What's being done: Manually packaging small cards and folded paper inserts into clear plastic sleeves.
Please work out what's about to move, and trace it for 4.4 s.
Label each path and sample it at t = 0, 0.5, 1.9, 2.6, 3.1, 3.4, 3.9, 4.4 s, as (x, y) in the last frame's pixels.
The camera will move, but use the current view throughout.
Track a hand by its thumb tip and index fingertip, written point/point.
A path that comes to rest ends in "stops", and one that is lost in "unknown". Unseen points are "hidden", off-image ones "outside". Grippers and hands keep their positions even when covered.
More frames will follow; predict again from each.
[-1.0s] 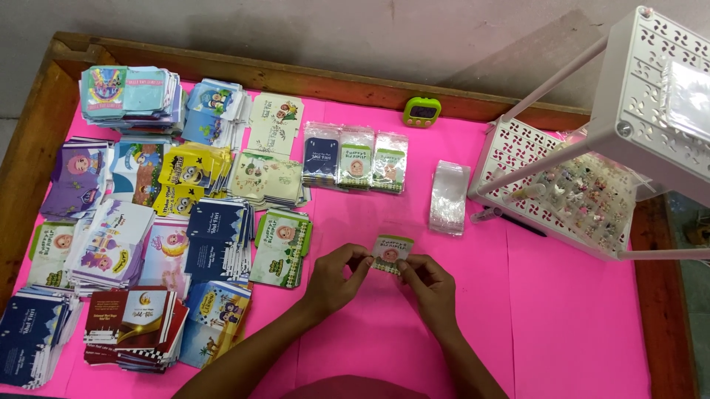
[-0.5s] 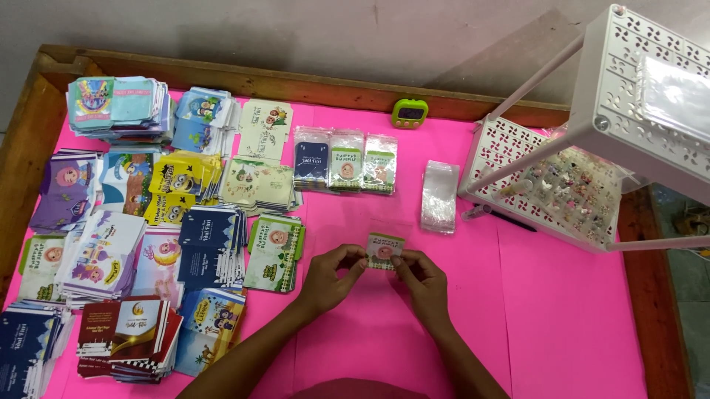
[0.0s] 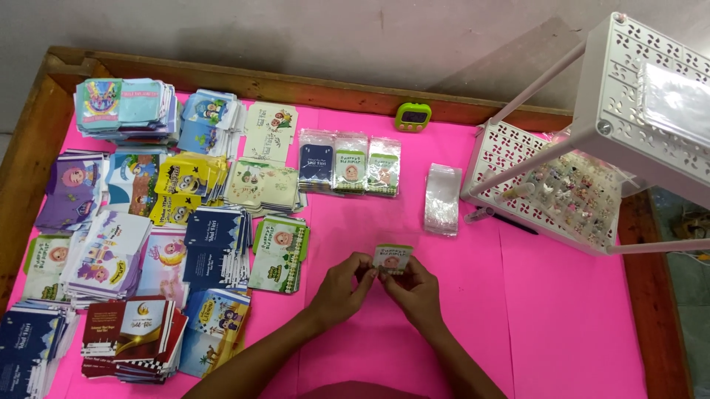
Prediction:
green card in clear plastic sleeve: (392, 257) (374, 240) (383, 167) stops
unfolded green paper envelope with white back: (278, 254) (278, 254) (278, 254) (278, 254) (278, 254) (278, 254) (275, 237) (277, 239)
left hand: (375, 268)/(374, 271) (360, 257)/(359, 258) (369, 266)/(368, 259) (368, 267)/(369, 260) (346, 247)/(338, 242) (315, 250)/(285, 237) (288, 245)/(287, 245) (307, 244)/(292, 250)
right hand: (380, 275)/(385, 260) (397, 261)/(400, 245) (382, 193)/(397, 177) (381, 196)/(394, 179) (369, 259)/(382, 237) (372, 275)/(379, 252) stops

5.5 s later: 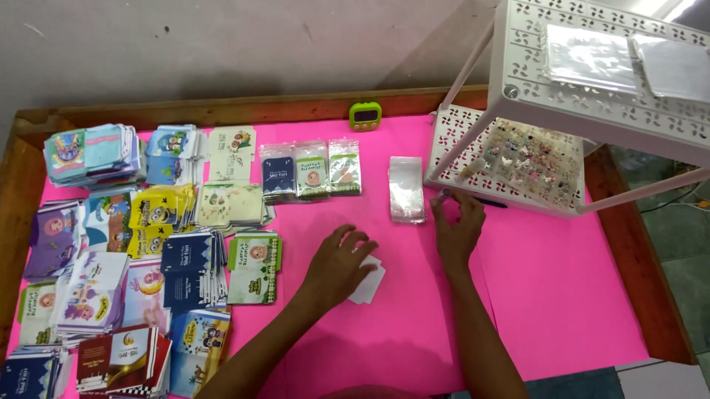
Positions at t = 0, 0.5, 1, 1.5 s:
unfolded green paper envelope with white back: (364, 277) (325, 248) (315, 240) (317, 243)
small purple glue tape dispenser: (444, 196) (389, 276) (374, 290) (384, 275)
left hand: (372, 264)/(374, 244) (351, 275)/(360, 261) (347, 270)/(350, 256) (348, 272)/(352, 261)
right hand: (432, 202)/(450, 195) (380, 274)/(379, 260) (363, 287)/(364, 277) (372, 270)/(378, 265)

